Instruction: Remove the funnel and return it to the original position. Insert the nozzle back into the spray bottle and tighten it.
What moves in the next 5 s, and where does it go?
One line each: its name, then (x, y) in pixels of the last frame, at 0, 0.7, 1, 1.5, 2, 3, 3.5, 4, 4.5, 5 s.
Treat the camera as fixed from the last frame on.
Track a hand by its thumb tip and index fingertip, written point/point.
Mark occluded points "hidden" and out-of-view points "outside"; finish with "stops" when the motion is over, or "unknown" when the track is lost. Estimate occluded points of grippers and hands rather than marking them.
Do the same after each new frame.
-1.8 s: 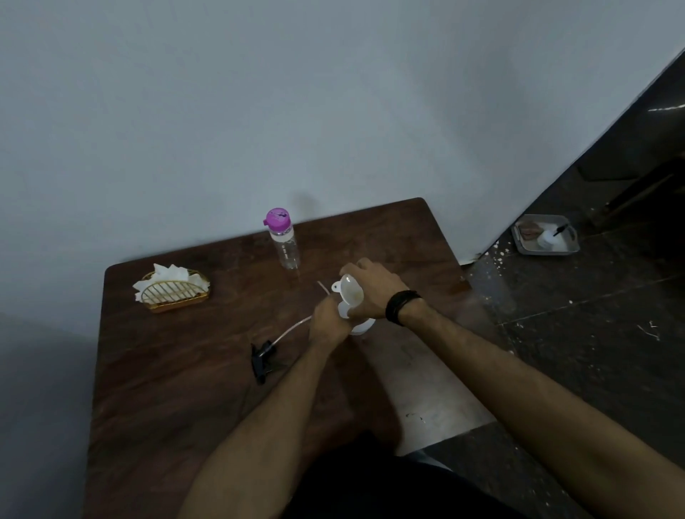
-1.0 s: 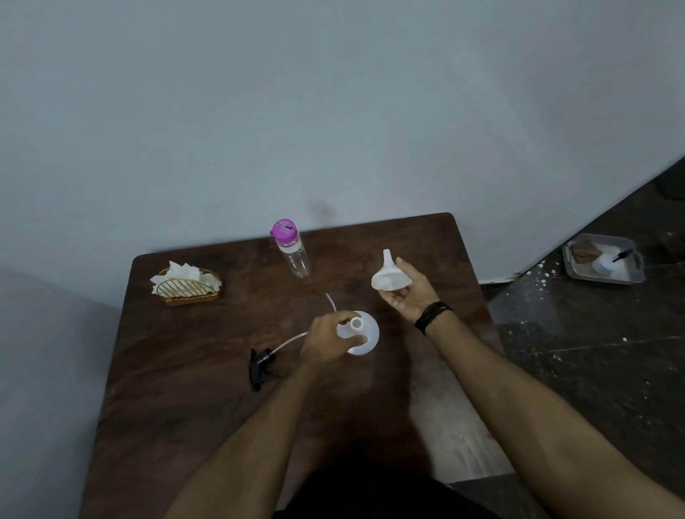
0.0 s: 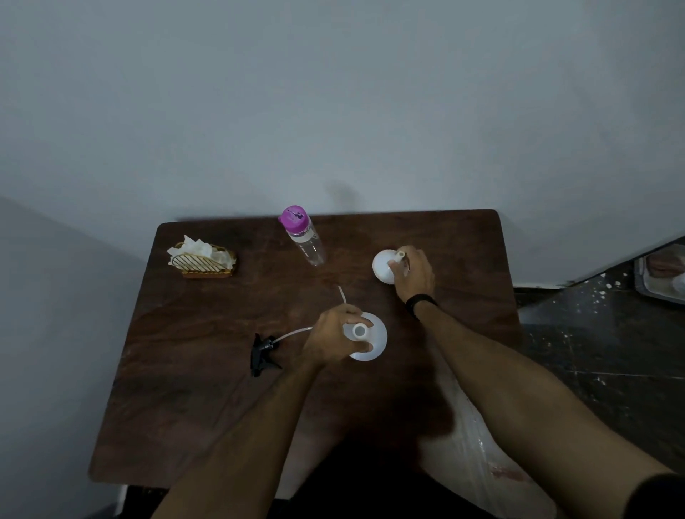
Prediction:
black spray nozzle with tube: (262, 352) (262, 352) (262, 352) (262, 358) (253, 298) (280, 211) (278, 206) (305, 228) (334, 287) (351, 322)
left hand: (371, 349)/(370, 325) (365, 338)/(350, 305) (306, 346)/(293, 321) (265, 366)/(251, 362) (256, 302)/(274, 307) (293, 219)/(302, 227) (291, 214)/(300, 221) (313, 243)/(320, 244) (340, 303)/(339, 288) (355, 338)/(357, 328)
right hand: (391, 264)/(397, 257) (380, 255)/(392, 238) (302, 288)/(300, 281) (288, 345)/(287, 344) (280, 319)/(273, 317) (373, 310)/(368, 302) (371, 307)/(365, 298) (359, 324)/(359, 319) (352, 328)/(358, 313) (351, 332)/(357, 321)

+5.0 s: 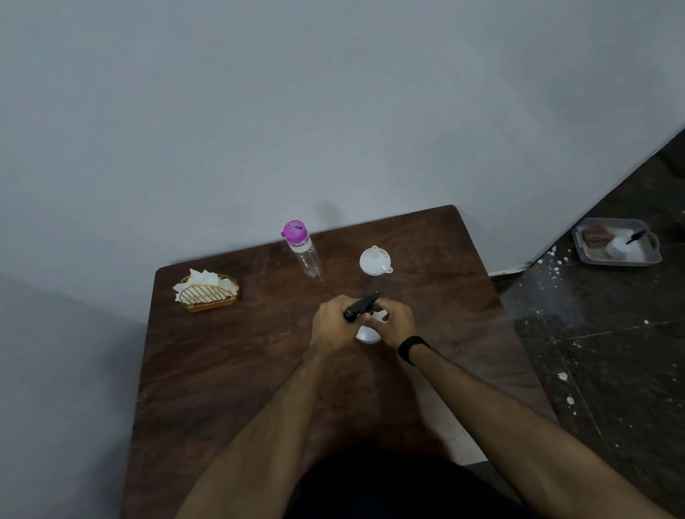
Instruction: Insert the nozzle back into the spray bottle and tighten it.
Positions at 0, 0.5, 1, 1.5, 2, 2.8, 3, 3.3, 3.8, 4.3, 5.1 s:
white spray bottle body: (369, 330) (371, 329) (372, 330) (366, 323) (365, 323) (370, 331) (366, 325) (362, 326) (369, 309) (367, 311) (368, 322)
black spray nozzle with tube: (361, 306) (372, 296) (372, 306) (360, 307) (348, 303) (363, 281) (363, 280) (345, 282) (322, 277) (321, 284) (377, 285)
left hand: (368, 317)/(367, 309) (368, 309)/(360, 298) (383, 303)/(364, 311) (363, 311)/(358, 298) (366, 289)/(316, 301) (372, 304)/(357, 289) (367, 308)/(355, 287) (361, 303)/(339, 286) (341, 298)/(323, 281) (340, 300)/(319, 287) (369, 297)/(369, 287)
right hand: (361, 317)/(364, 307) (363, 316)/(366, 309) (365, 319)/(366, 311) (358, 318)/(360, 309) (357, 322)/(364, 308) (356, 351)/(362, 302) (354, 351)/(365, 301) (361, 350)/(369, 310) (378, 298)/(379, 292) (366, 317)/(382, 290) (357, 338)/(364, 298)

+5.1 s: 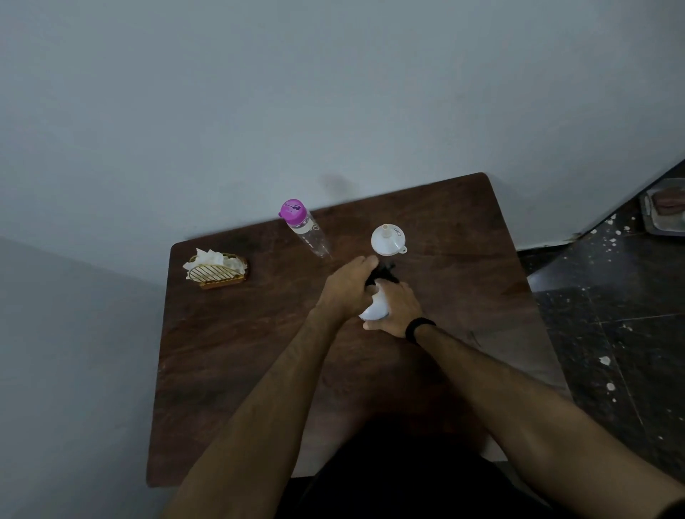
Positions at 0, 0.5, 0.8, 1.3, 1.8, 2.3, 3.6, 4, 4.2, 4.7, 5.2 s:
white spray bottle body: (376, 307) (383, 306) (380, 302) (376, 301) (379, 304) (377, 312) (371, 308) (373, 308) (369, 308) (363, 301) (365, 302)
black spray nozzle with tube: (380, 274) (387, 295) (373, 296) (366, 303) hidden hidden (368, 283) (369, 280) (366, 285) (364, 275) (358, 275)
left hand: (371, 286)/(372, 274) (383, 278)/(382, 287) (380, 287)/(350, 275) (364, 301)/(368, 305) (371, 282)/(365, 285) (374, 293)/(379, 269) (361, 303)/(355, 280) (359, 300)/(356, 292) (368, 308)/(367, 293) (358, 300)/(361, 284) (381, 320)/(362, 283)
right hand: (360, 327)/(371, 283) (364, 316)/(377, 273) (373, 311)/(373, 283) (363, 307)/(369, 282) (367, 292)/(367, 286) (367, 297)/(364, 284) (358, 303)/(368, 289) (358, 295)/(367, 288) (362, 299)/(357, 282) stops

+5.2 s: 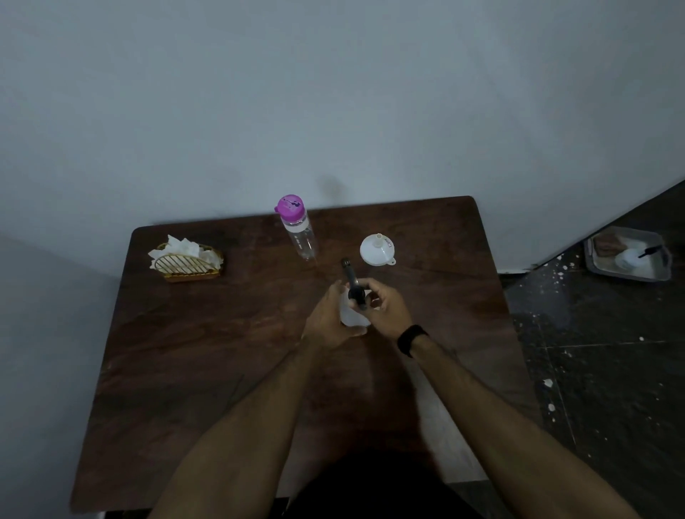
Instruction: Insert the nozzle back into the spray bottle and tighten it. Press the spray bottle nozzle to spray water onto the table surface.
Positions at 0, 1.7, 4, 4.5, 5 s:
white spray bottle body: (353, 311) (349, 366) (359, 417) (333, 412) (359, 422)
black spray nozzle with tube: (353, 282) (316, 305) (325, 349) (299, 342) (322, 350)
left hand: (369, 331)/(351, 291) (364, 363)/(339, 334) unknown
right hand: (351, 304)/(349, 290) (303, 323)/(312, 306) (304, 363)/(316, 363) (282, 354)/(294, 358) (313, 374)/(313, 367)

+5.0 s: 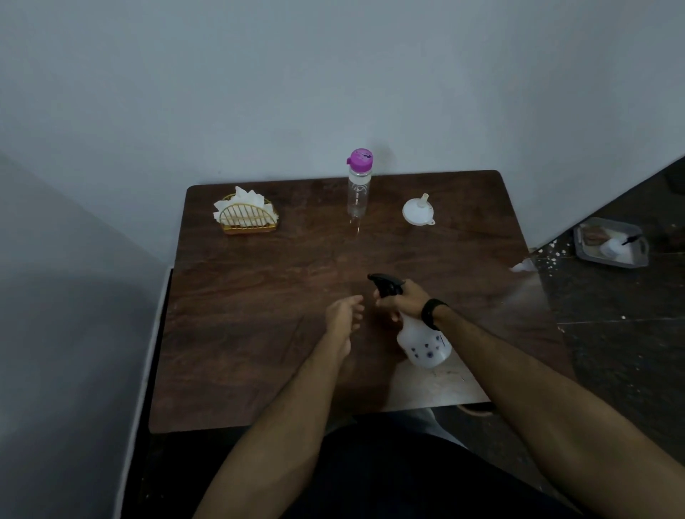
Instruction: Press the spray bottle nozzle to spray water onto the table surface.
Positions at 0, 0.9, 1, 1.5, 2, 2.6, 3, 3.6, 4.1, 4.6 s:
white spray bottle body: (423, 341) (438, 355) (440, 355) (441, 341) (441, 337) (437, 341) (439, 336) (437, 335) (434, 335) (432, 334)
black spray nozzle with tube: (386, 284) (399, 295) (400, 295) (404, 280) (405, 280) (406, 280) (405, 277) (401, 278) stops
left hand: (359, 303)/(367, 304) (386, 283)/(386, 294) (388, 282)/(388, 294) (455, 341)/(444, 333) (459, 345)/(445, 340) (454, 349)/(442, 337) (452, 344)/(439, 331) (458, 338)/(440, 329) (448, 336)/(425, 326) (449, 332)/(434, 331)
right hand: (380, 303)/(378, 300) (398, 317)/(393, 305) (399, 317)/(395, 305) (394, 290)/(391, 279) (392, 274)/(388, 287) (392, 273)/(390, 280) (392, 276)/(391, 281) (388, 279)/(386, 283) (381, 282)/(388, 282) (377, 296)/(388, 299)

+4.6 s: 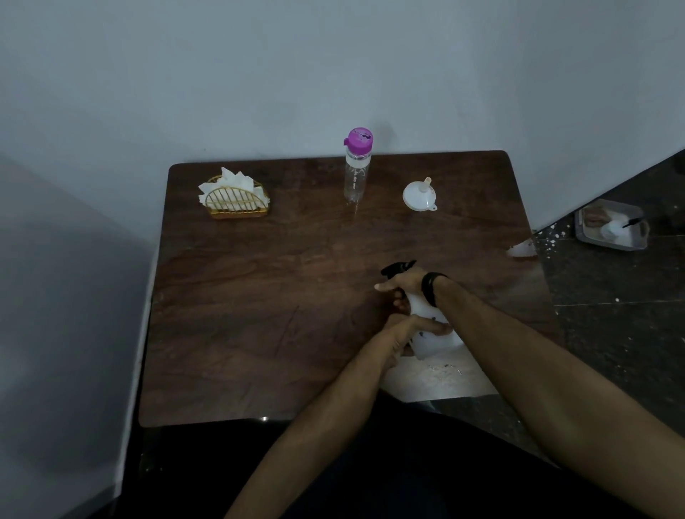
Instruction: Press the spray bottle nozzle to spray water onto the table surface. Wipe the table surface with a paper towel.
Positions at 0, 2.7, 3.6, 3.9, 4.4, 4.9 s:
white spray bottle body: (432, 331) (422, 313) (442, 270) (446, 255) (460, 226) (459, 225)
black spray nozzle with tube: (397, 269) (417, 255) (458, 236) (472, 225) (478, 196) (477, 197)
left hand: (451, 331)/(434, 327) (441, 335)/(415, 305) (437, 216)/(437, 231) (451, 211)/(451, 204) (427, 231)/(413, 219) (371, 272)/(351, 259)
right hand: (376, 290)/(387, 292) (396, 263)/(395, 254) (427, 247)/(434, 242) (437, 236)/(440, 231) (453, 220)/(466, 208) (419, 255)/(424, 267)

